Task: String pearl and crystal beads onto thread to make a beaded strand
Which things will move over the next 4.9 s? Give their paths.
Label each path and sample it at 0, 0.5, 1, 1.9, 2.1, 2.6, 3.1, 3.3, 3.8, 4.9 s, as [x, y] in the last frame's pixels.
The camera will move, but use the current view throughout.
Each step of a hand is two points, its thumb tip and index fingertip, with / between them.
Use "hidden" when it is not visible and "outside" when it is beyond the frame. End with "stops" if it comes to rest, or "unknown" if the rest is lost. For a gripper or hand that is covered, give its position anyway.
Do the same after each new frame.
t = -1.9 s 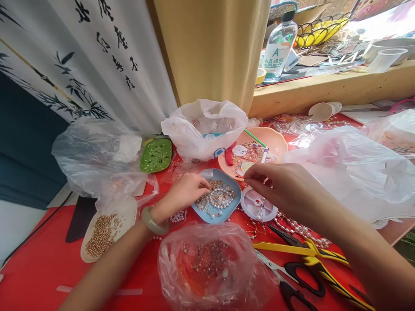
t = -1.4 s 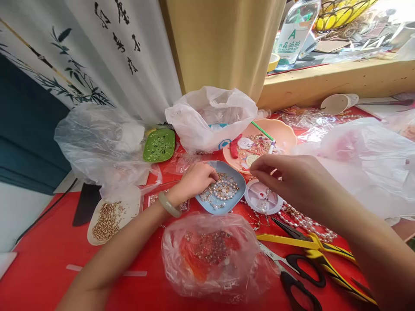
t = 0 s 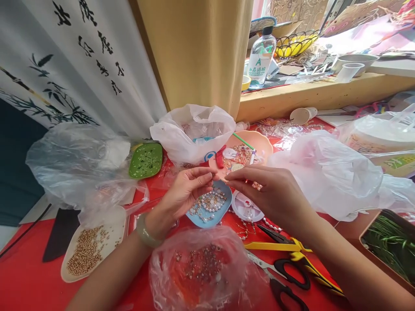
thin clear beading thread with beads: [222, 177] [223, 178] [221, 184] [227, 177] [228, 176] [231, 175] [230, 175] [230, 176] [229, 177] [219, 189]
left hand: [214, 176]/[215, 172] [218, 179]/[219, 176] [222, 182]/[218, 180] [201, 191]/[205, 194] [196, 194]/[202, 194] [195, 192]/[199, 194] [192, 186]/[199, 186] [195, 194]/[198, 193] [198, 190]/[201, 192] [214, 184]/[213, 182]
right hand: [232, 181]/[228, 184] [234, 184]/[233, 192] [225, 186]/[225, 189] [229, 179]/[229, 186] [229, 178]/[229, 183] [233, 177]/[231, 182] [233, 178]/[230, 183] [231, 178]/[230, 184] [230, 179]/[230, 185] [227, 194]/[228, 204]

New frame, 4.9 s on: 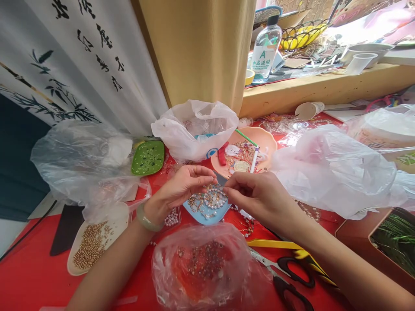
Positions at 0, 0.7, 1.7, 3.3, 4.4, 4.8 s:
thin clear beading thread with beads: [221, 186] [221, 186] [211, 187] [214, 184] [227, 220] [211, 215]
left hand: [216, 181]/[215, 178] [215, 180]/[214, 178] [80, 186]/[88, 175] [24, 227]/[22, 222] [214, 188]/[222, 201] [206, 200]/[214, 204]
right hand: [230, 190]/[230, 201] [229, 191]/[230, 201] [219, 187]/[218, 185] [218, 188]/[216, 187] unknown

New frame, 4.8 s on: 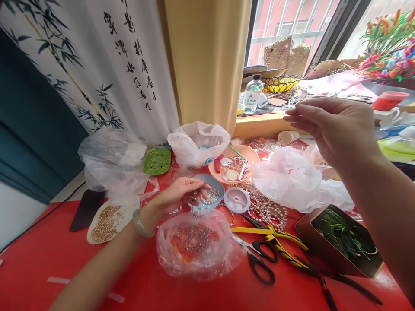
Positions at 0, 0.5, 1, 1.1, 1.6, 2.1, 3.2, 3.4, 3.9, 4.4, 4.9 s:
thin clear beading thread with beads: [206, 190] [203, 201] [203, 206] [205, 207] [207, 205] [203, 198] [222, 186] [222, 182] [219, 177] [214, 179] [215, 190]
left hand: [204, 184]/[208, 189] [202, 193]/[208, 198] [207, 200]/[212, 204] [207, 200]/[213, 204] [211, 203]/[215, 205] [206, 185]/[214, 201] [225, 190]/[226, 191] [220, 183]/[221, 184] [213, 185]/[217, 177] [211, 189]/[216, 181] [211, 193]/[214, 191]
right hand: [295, 106]/[295, 105] [297, 112]/[298, 113] [259, 156]/[257, 159] [244, 178]/[242, 182] [239, 195]/[239, 193] [212, 202]/[206, 199] [225, 190]/[222, 188] [229, 186]/[225, 185] [228, 174]/[228, 177] [225, 173]/[221, 176] [229, 182]/[225, 184]

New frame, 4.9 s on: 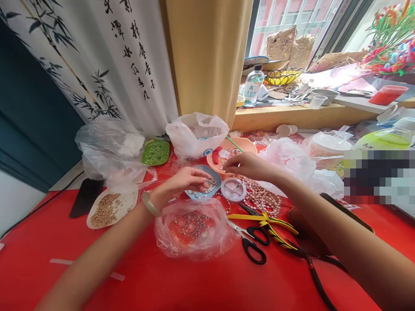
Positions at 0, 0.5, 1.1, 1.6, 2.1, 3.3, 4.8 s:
thin clear beading thread with beads: [213, 178] [195, 178] [169, 190] [210, 183] [215, 185] [208, 180] [218, 171]
left hand: [209, 181]/[212, 179] [194, 182]/[195, 181] [165, 198]/[165, 202] [208, 186]/[208, 180] [214, 188]/[211, 189] [207, 182]/[204, 186] [215, 166]/[213, 170]
right hand: [227, 170]/[223, 173] [226, 177]/[222, 180] [221, 188]/[217, 189] [217, 185]/[212, 187] [251, 181]/[245, 181] [236, 176]/[236, 179] [224, 181]/[221, 183]

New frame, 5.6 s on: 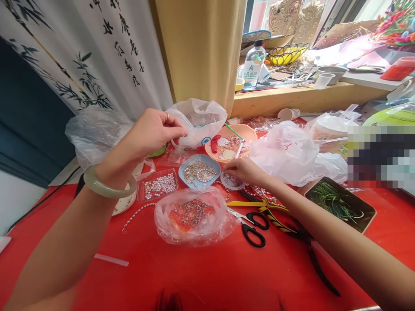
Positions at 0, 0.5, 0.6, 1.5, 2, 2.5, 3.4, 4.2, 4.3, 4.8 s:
thin clear beading thread with beads: [188, 134] [175, 138] [177, 143] [214, 167] [240, 171] [246, 173] [236, 181] stops
left hand: [186, 132]/[182, 138] [174, 138]/[173, 142] [176, 143]/[175, 147] [211, 167]/[213, 168] [234, 173]/[235, 176] [237, 176]/[234, 179] [235, 177]/[231, 177] [237, 180]/[233, 180] stops
right hand: [226, 172]/[222, 175] [247, 144]/[240, 149] [266, 132]/[256, 138] [237, 170]/[239, 161] [253, 169]/[250, 173] [253, 171]/[249, 175] [241, 182]/[244, 190] [241, 185]/[243, 192] stops

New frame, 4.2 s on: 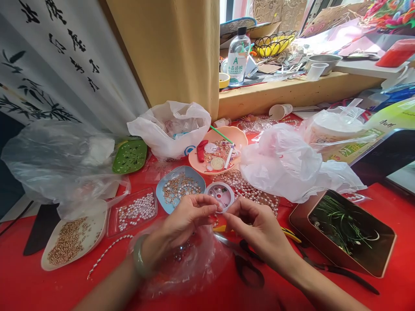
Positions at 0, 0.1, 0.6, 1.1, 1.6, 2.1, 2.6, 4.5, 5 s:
thin clear beading thread with beads: [220, 211] [220, 211] [220, 211] [219, 211] [220, 211] [220, 211] [220, 211] [119, 233] [150, 220]
right hand: [227, 214]/[230, 224] [227, 214]/[230, 224] [225, 214]/[229, 225] [222, 215]/[227, 227] [223, 215]/[227, 226] [224, 217]/[229, 229] [225, 217]/[227, 228] [128, 211]/[132, 216] [153, 205]/[143, 219]

